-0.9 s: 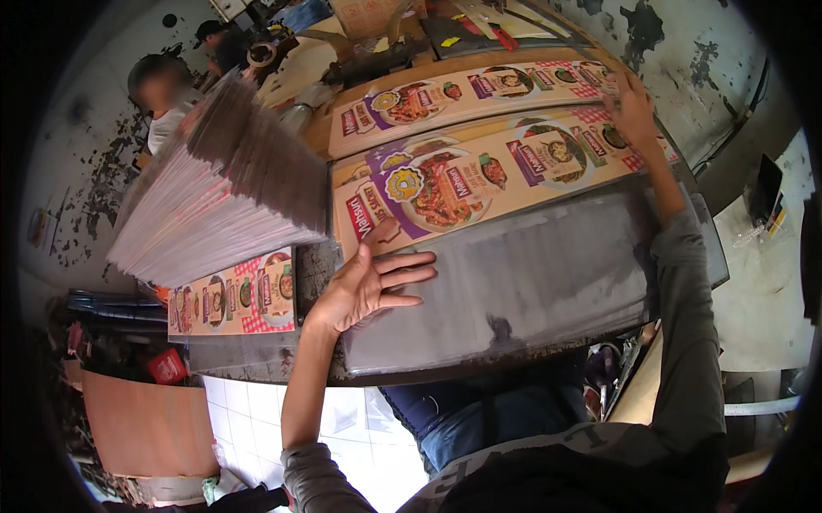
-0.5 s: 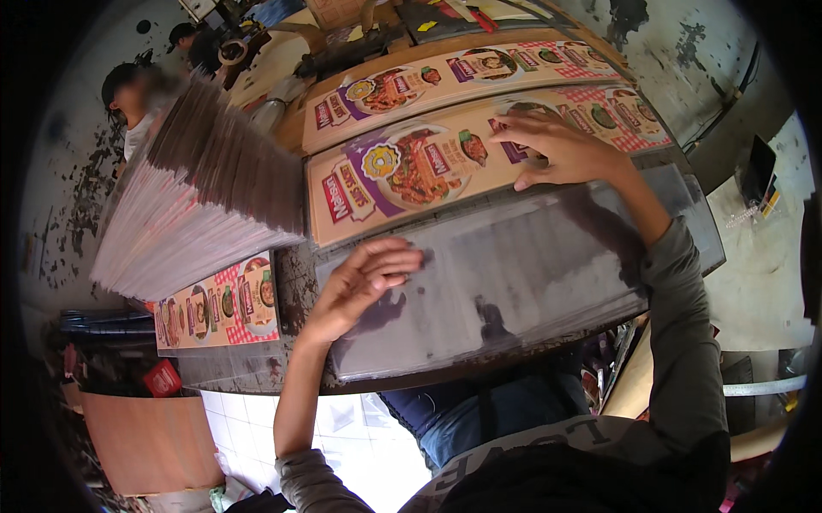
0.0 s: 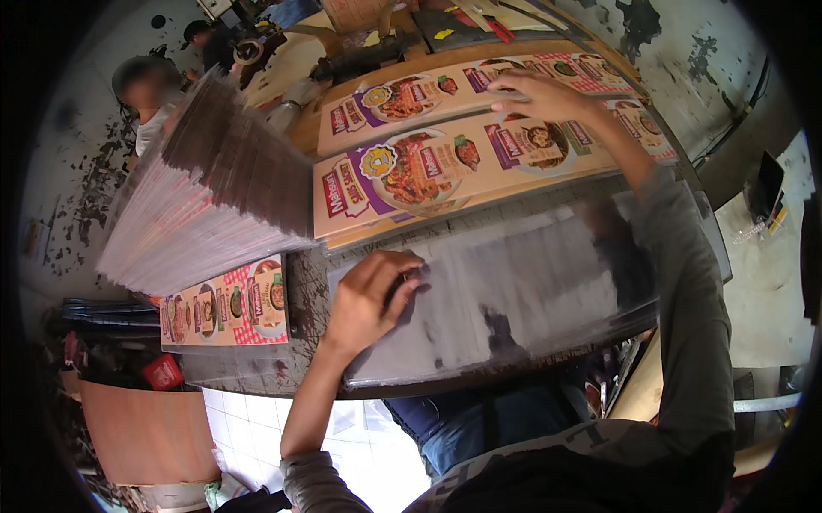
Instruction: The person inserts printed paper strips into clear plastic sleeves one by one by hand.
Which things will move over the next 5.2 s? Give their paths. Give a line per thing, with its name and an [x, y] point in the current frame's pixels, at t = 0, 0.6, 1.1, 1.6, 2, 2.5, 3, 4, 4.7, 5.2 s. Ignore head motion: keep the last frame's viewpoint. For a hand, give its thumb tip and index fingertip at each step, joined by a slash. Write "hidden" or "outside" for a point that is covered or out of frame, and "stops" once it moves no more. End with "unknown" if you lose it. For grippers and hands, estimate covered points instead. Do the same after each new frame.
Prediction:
printed paper strip: [480, 80] [479, 80] [496, 59] [494, 63] [534, 45] [362, 115] [251, 228] [535, 204] [522, 210] [519, 200]
clear plastic sleeve: [514, 289] [514, 289] [514, 289] [514, 289] [514, 296] [516, 295] [508, 302] [507, 319] [496, 321] [498, 317]
left hand: [414, 289]/[415, 262] [419, 294]/[414, 251] [417, 281]/[404, 258] [419, 276]/[403, 246] [410, 274]/[401, 251] [412, 297]/[414, 293] [412, 296]/[412, 295] [344, 310]/[338, 295] [330, 287]/[316, 277] [328, 289]/[316, 283]
right hand: [493, 112]/[489, 89] [474, 86]/[489, 52] [487, 67]/[516, 25] [496, 57]/[515, 32] [541, 23]/[577, 9] [366, 77]/[413, 38] [233, 206]/[264, 146] [571, 184]/[580, 146] [541, 177]/[570, 157] [539, 167]/[565, 139]

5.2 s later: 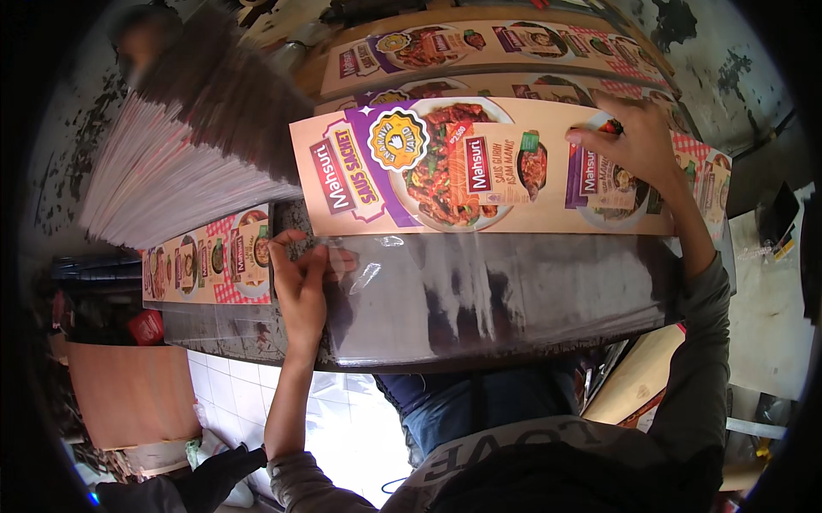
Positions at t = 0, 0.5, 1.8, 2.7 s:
printed paper strip: [546, 169] [545, 174] [546, 171] [544, 147]
left hand: [316, 247]/[303, 238] [312, 250]/[295, 241] [316, 247]/[301, 242] [321, 247]/[291, 220]
right hand: [567, 137]/[598, 114] [572, 142]/[597, 116] [580, 144]/[601, 117] [553, 119]/[568, 93]

